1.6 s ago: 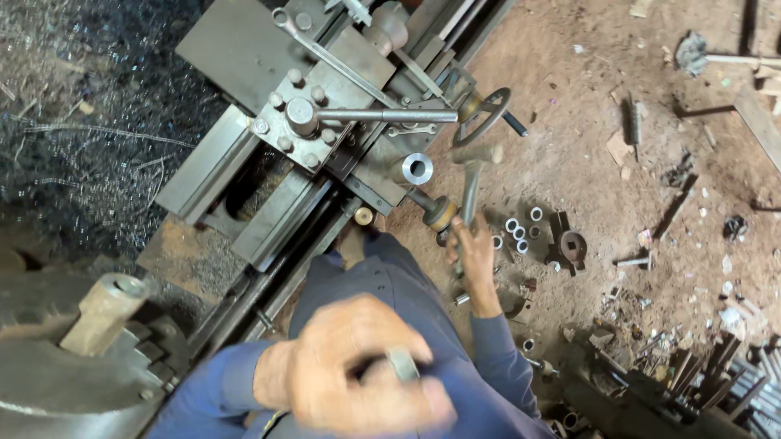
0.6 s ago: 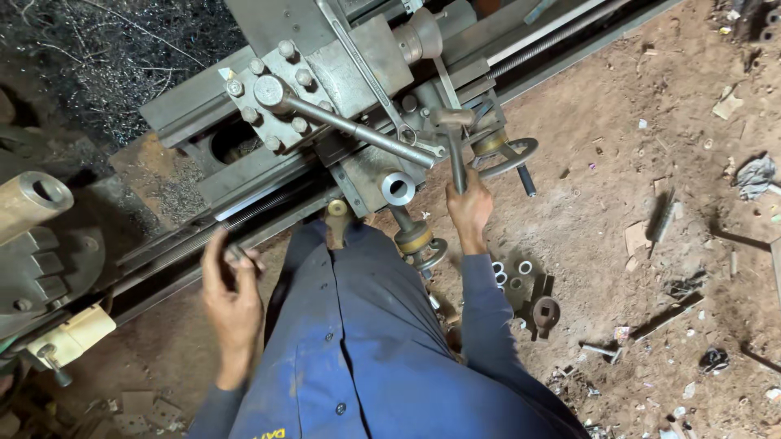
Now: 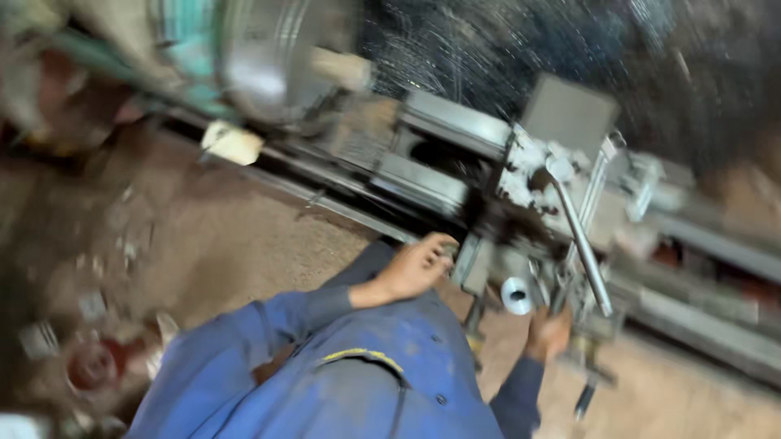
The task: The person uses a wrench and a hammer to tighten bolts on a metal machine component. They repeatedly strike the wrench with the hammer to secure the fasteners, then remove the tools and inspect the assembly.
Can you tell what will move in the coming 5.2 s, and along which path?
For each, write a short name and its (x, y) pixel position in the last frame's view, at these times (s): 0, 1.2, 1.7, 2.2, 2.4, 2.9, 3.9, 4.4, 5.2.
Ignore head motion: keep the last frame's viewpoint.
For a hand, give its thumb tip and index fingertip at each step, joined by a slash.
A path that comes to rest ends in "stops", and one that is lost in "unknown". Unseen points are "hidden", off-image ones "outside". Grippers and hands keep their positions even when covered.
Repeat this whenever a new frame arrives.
long double ring wrench: (591, 199) (591, 199) (591, 199) (591, 199) (591, 199) (588, 191) (455, 226) (407, 152) (438, 125)
left hand: (445, 265)/(453, 243) (551, 370)/(575, 356) unknown
right hand: (547, 299)/(571, 292) (547, 322)/(573, 322) (643, 295)/(658, 300) (626, 292)/(640, 290) (595, 306)/(601, 304) (556, 237)/(572, 236) (448, 226)/(449, 217) (543, 172)/(559, 164) (528, 138)/(540, 133)

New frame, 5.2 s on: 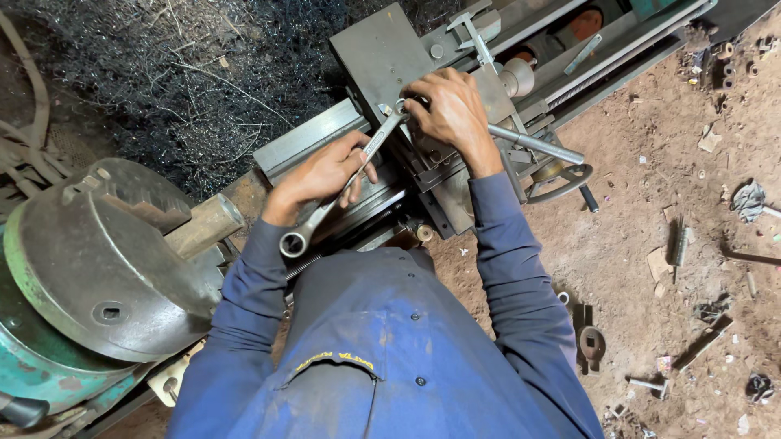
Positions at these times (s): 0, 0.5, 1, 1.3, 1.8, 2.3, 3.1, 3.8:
long double ring wrench: (348, 178) (332, 173) (360, 196) (361, 196) (368, 195) (369, 192) (365, 191) (363, 187)
left hand: (366, 154)/(374, 154) (341, 159)/(354, 148) (364, 206)/(376, 197) (359, 201)/(368, 203) (346, 206)/(351, 214) (338, 196)/(343, 204) (334, 206)/(337, 217) (333, 195)/(333, 208)
right hand: (406, 104)/(408, 92) (406, 105)/(408, 96) (411, 108)/(409, 96) (406, 102)/(405, 92) (328, 222)/(321, 210) (328, 222)/(314, 201) (319, 213)/(318, 203) (323, 206)/(318, 194)

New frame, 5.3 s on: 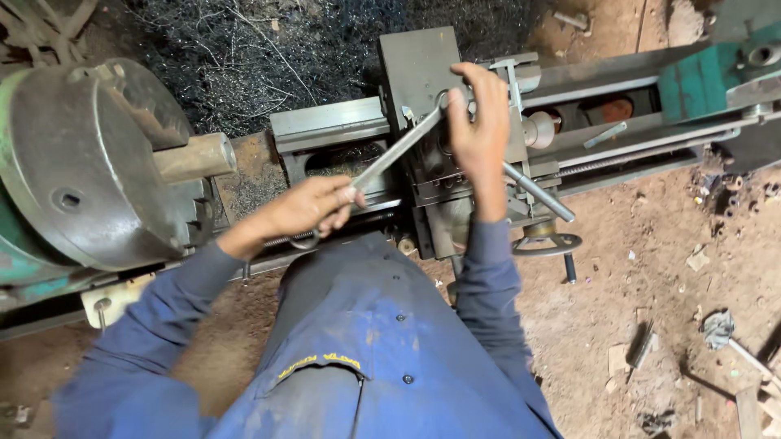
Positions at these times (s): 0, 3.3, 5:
right hand: (446, 101)/(448, 83) (457, 92)/(464, 83) (453, 113)/(460, 90)

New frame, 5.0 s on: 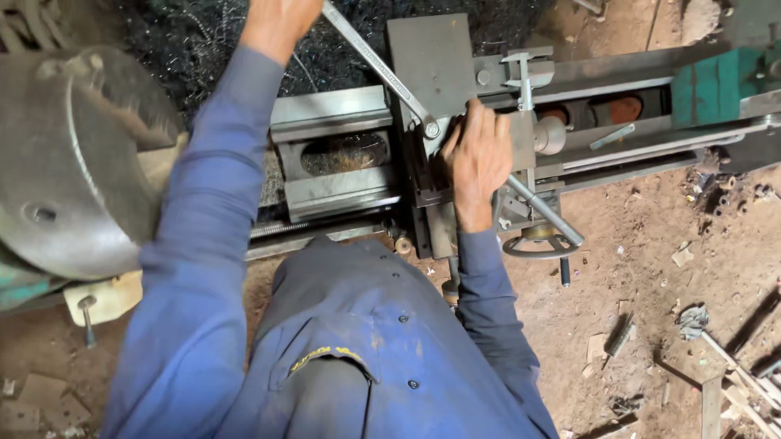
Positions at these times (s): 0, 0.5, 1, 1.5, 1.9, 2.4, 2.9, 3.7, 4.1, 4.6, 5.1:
long double ring wrench: hidden (384, 40) outside (368, 193) (461, 272) (513, 169) (521, 145) stops
right hand: (462, 122)/(472, 99) (474, 117)/(484, 98) (482, 101)/(496, 92) (404, 246)/(420, 219) (441, 297)/(445, 289) (485, 205)/(506, 202) (461, 207)/(478, 198) (398, 325)/(397, 313) (389, 299)/(391, 290) (407, 322)/(413, 314) (499, 326)/(488, 310)

